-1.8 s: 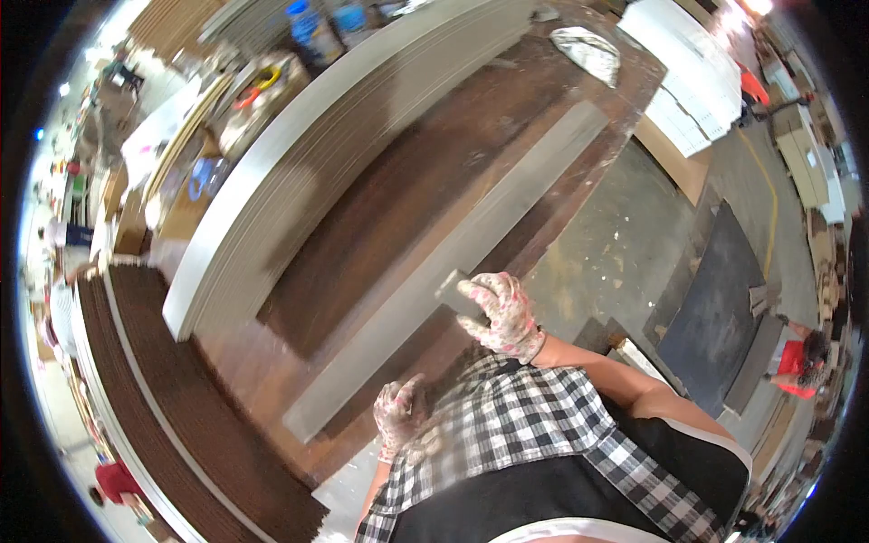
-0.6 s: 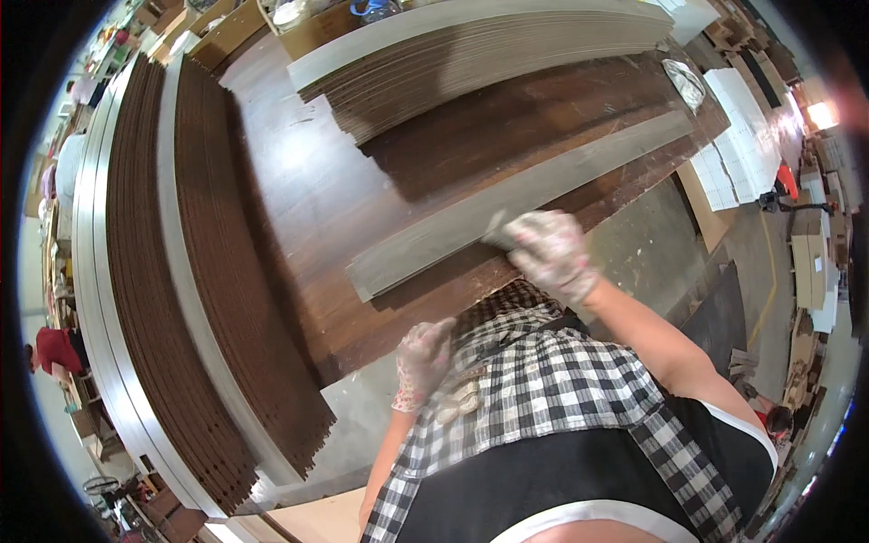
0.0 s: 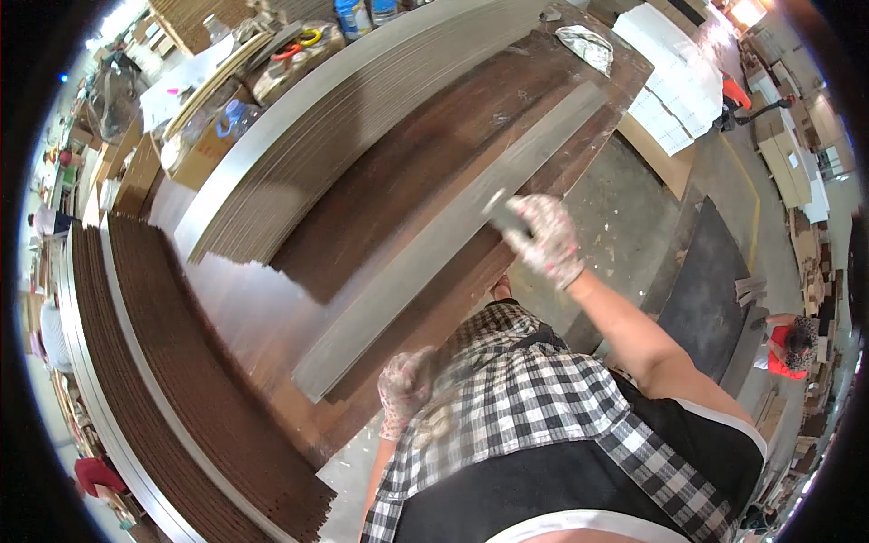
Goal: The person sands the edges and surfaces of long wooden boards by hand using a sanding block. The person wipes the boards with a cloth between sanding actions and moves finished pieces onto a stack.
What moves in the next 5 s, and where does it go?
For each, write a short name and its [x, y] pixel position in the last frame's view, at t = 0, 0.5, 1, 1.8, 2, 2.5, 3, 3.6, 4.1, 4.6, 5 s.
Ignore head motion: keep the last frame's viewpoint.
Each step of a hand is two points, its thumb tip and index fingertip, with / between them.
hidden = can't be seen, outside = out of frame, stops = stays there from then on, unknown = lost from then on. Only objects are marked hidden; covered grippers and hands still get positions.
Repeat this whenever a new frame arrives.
gray sanding block: [505, 213] [609, 142] [595, 66] [476, 176] [614, 103] [455, 207] [571, 149] [563, 148] [601, 143] [560, 164] [461, 254]
stained white cloth: [587, 48] [587, 48] [593, 83] [477, 214] [598, 125] [447, 295] [384, 340] [282, 279] stops
long gray wooden board: [451, 231] [451, 231] [451, 231] [444, 261] [454, 253] [448, 273] [465, 282] [470, 286] [458, 302] [485, 296] [485, 291]
left hand: [428, 373]/[430, 350] [441, 361]/[451, 349] [433, 385]/[438, 376] [381, 335]/[382, 327] [375, 341]/[379, 333] [446, 311]/[402, 276] [360, 346]/[333, 328] [460, 323]/[423, 274] [453, 312]/[453, 278] [501, 311]/[477, 269] [504, 302]/[459, 274]
right hand: [511, 234]/[511, 204] [608, 156]/[620, 135] [594, 70]/[612, 51] [478, 196]/[493, 157] [612, 108]/[634, 92] [467, 231]/[494, 177] [576, 160]/[596, 134] [567, 156]/[583, 132] [615, 161]/[623, 130] [575, 177]/[573, 149] [486, 260]/[465, 236]

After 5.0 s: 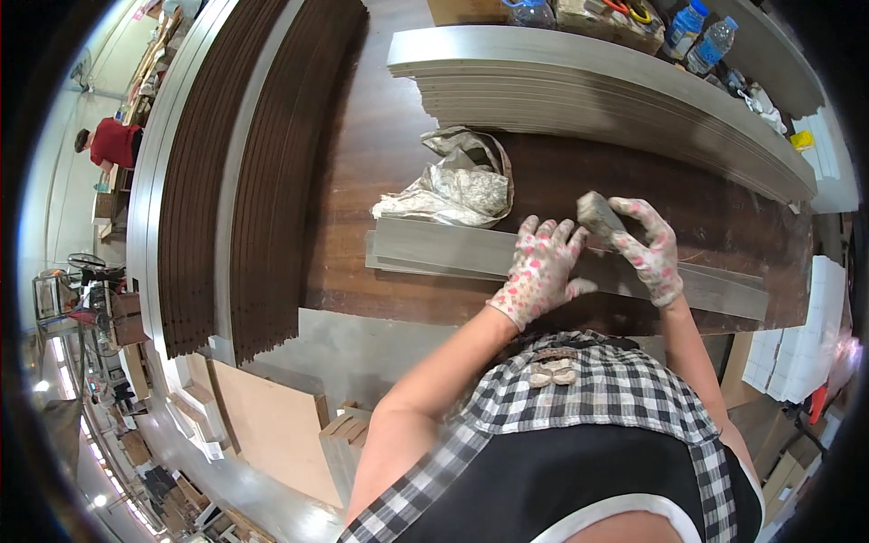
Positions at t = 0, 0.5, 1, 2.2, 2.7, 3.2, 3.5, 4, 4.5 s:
gray sanding block: [600, 217] [583, 213] [477, 204] [459, 197] [457, 194] [510, 196] [642, 230] [585, 234] [650, 229]
long gray wooden board: [584, 262] [586, 268] [624, 276] [621, 268] [621, 261] [628, 257] [597, 261] [576, 253] [579, 234]
left hand: [589, 284]/[576, 233] [530, 248]/[521, 220] [588, 300]/[604, 278] [565, 297]/[580, 286] [555, 296]/[573, 288] [532, 282]/[555, 275] [528, 285]/[548, 279] [544, 283]/[566, 276] [545, 247]/[561, 241]
right hand: [614, 238]/[614, 207] [597, 231]/[596, 200] [489, 219]/[478, 192] [470, 216]/[463, 188] [464, 215]/[455, 185] [521, 210]/[522, 186] [637, 243]/[648, 228] [582, 248]/[592, 227] [640, 239]/[651, 225]

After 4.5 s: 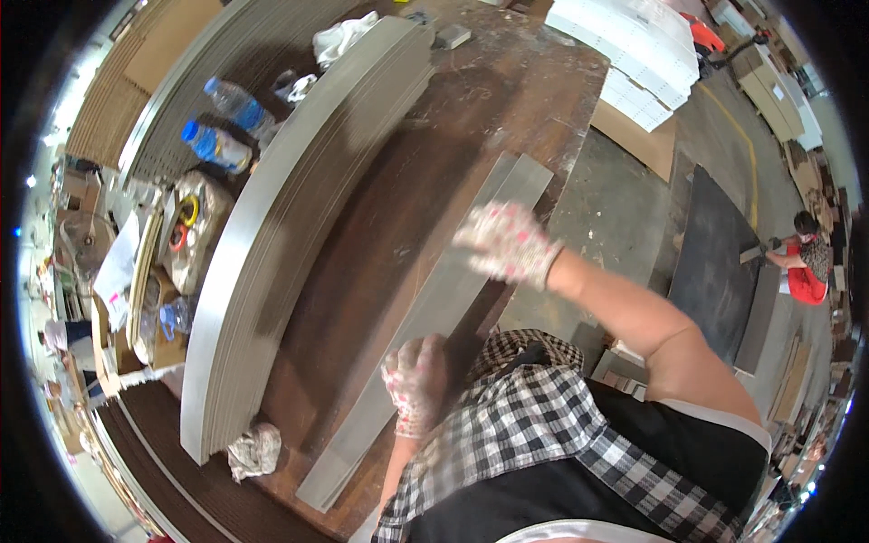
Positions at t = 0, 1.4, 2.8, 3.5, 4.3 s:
gray sanding block: [467, 243] [528, 186] [362, 359] [533, 191] [444, 250]
stained white cloth: [254, 452] [254, 452] [254, 452] [255, 448] [287, 463]
long gray wooden board: [443, 299] [429, 282] [482, 248] [432, 313] [432, 313]
left hand: [435, 350]/[436, 337] [395, 358]/[397, 347] [449, 392]/[448, 384] [294, 433]/[288, 427] [308, 418]/[280, 408]
right hand: [470, 261]/[464, 238] [527, 208]/[536, 173] [385, 369]/[353, 358] [534, 204]/[536, 174] [453, 269]/[448, 231]

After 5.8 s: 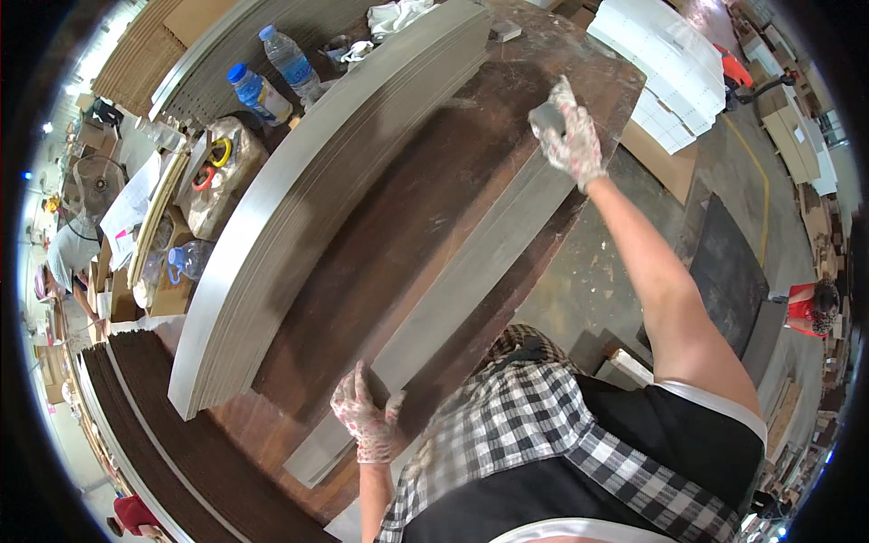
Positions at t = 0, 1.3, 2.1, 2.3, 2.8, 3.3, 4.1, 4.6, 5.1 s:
gray sanding block: [547, 121] [423, 157] [444, 227] [413, 301] [346, 397] [392, 328] [396, 309] [437, 231] [485, 145]
long gray wooden board: [459, 288] [200, 459] [262, 536] stops
long gray wooden board: [450, 316] [450, 316] [450, 316] [450, 314] [465, 280] [464, 281] [430, 289] [430, 275] [432, 271]
left hand: [392, 390]/[360, 365] [246, 463]/[228, 488] [308, 401]/[286, 398] [441, 364]/[429, 353] [467, 337]/[456, 323] [460, 347]/[452, 333] [416, 363]/[413, 352] [422, 337]/[424, 323] [412, 344]/[412, 326]
right hand: [544, 135]/[552, 98] [454, 163]/[446, 114] [463, 227]/[437, 201] [433, 299]/[406, 289] [358, 393]/[339, 387] [411, 324]/[390, 318] [409, 306]/[400, 288] [446, 236]/[440, 218] [492, 157]/[494, 134]

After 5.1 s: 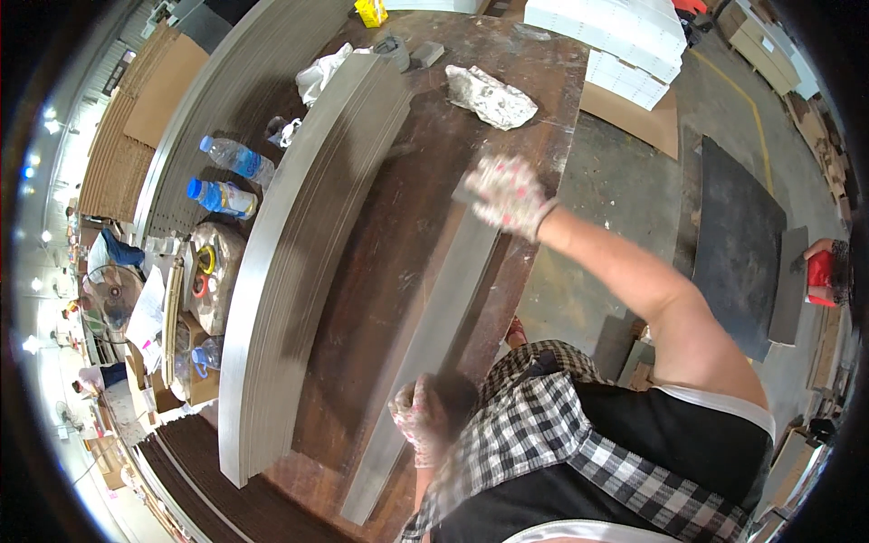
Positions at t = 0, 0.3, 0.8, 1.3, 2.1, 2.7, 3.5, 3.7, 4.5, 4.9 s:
gray sanding block: [470, 191] [461, 173] [483, 163] [476, 201] [508, 202] [401, 422] [427, 396] [419, 386] [384, 481] [394, 382]
long gray wooden board: [443, 315] [441, 296] [429, 292] [391, 294] [428, 312] [426, 351] stops
left hand: [429, 388]/[425, 373] [420, 393]/[415, 376] [412, 387]/[408, 373] [388, 356]/[381, 361] [438, 415]/[440, 401] [431, 466]/[426, 455] [424, 481]/[416, 475] [424, 488]/[417, 481] [398, 493]/[390, 486] [379, 468]/[369, 461]
right hand: [479, 202]/[477, 178] [457, 194]/[468, 177] [499, 178]/[493, 156] [473, 229]/[471, 195] [507, 233]/[510, 198] [422, 430]/[396, 420] [446, 403]/[424, 395] [430, 391]/[412, 376] [399, 482]/[374, 477] [414, 390]/[399, 360]

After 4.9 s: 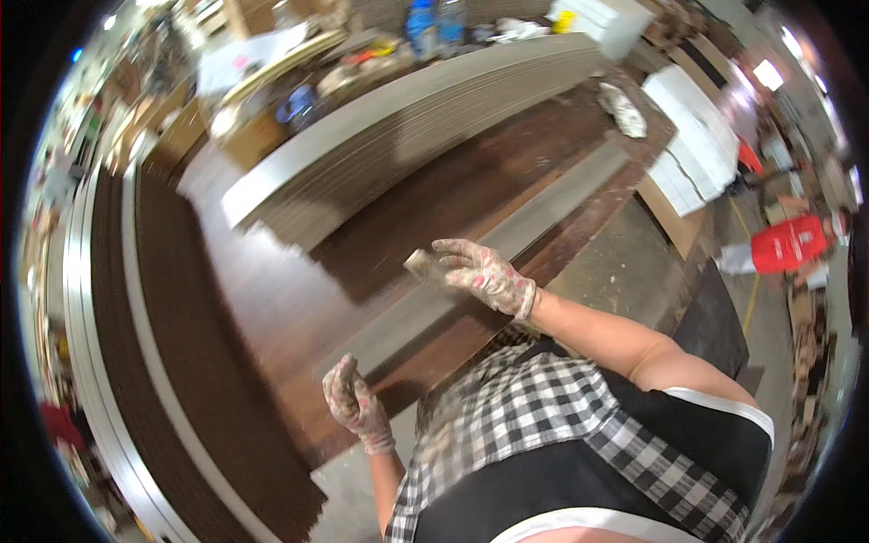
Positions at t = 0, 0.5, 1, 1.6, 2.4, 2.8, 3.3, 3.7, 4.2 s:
gray sanding block: [428, 267] [623, 104] [633, 107] [652, 145] [611, 176] [602, 171] [604, 169] [617, 176] [597, 188]
stained white cloth: [623, 110] [634, 104] [632, 117] [639, 158] [512, 296] [289, 353] [351, 335] stops
long gray wooden board: [486, 248] [486, 248] [507, 275] [506, 284] [509, 291] [506, 283] [512, 287] [505, 296] [529, 290]
left hand: [355, 373]/[351, 358] [451, 341]/[458, 323] [448, 331]/[453, 310] [460, 300]/[468, 288] [522, 321]/[513, 301] [309, 369]/[267, 368] [506, 331]/[481, 284] [520, 326]/[525, 285] [542, 324]/[532, 269]
right hand: [451, 278]/[438, 251] [618, 115]/[626, 104] [626, 117]/[637, 113] [645, 149]/[650, 146] [619, 177]/[611, 170] [609, 179]/[607, 169] [611, 178]/[607, 164] [625, 185]/[619, 171] [612, 200]/[597, 176]

